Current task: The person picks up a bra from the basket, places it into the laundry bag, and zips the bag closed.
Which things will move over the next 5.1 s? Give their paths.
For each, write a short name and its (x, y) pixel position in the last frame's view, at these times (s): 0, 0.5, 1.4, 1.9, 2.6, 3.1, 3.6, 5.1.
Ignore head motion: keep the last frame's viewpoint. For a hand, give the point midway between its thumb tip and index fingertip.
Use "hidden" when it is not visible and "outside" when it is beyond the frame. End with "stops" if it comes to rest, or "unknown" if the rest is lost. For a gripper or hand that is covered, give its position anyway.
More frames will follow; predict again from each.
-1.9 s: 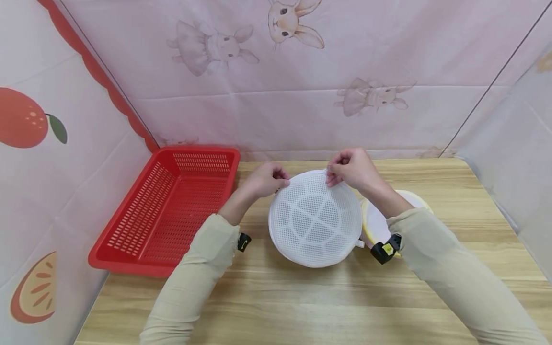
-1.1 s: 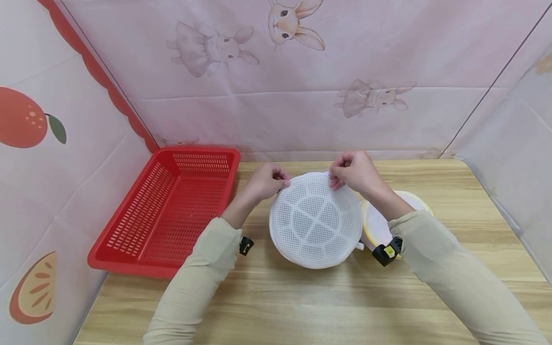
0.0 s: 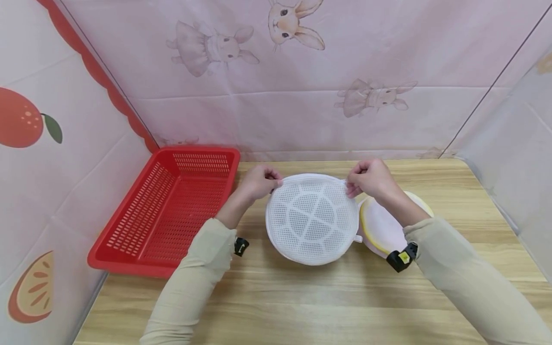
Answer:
white round mesh laundry bag: (311, 218) (312, 218) (318, 219) (317, 220) (316, 221) (312, 220) (310, 220) (321, 213)
left hand: (278, 181) (278, 183) (291, 183) (290, 183) (288, 182) (283, 182) (280, 183) (298, 182)
right hand: (344, 179) (343, 178) (331, 170) (327, 171) (330, 173) (336, 175) (337, 176) (320, 166)

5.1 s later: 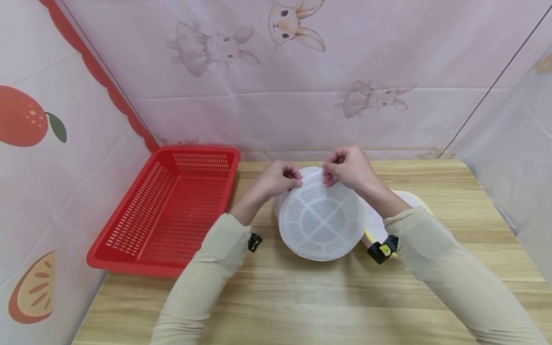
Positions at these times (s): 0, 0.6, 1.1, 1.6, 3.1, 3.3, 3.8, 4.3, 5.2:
left hand: (297, 183) (287, 183) (285, 184) (295, 185) (291, 183) (288, 183) (282, 183) (278, 183) (277, 186)
right hand: (319, 168) (335, 171) (335, 172) (332, 169) (340, 173) (342, 171) (350, 193) (346, 196) (347, 185)

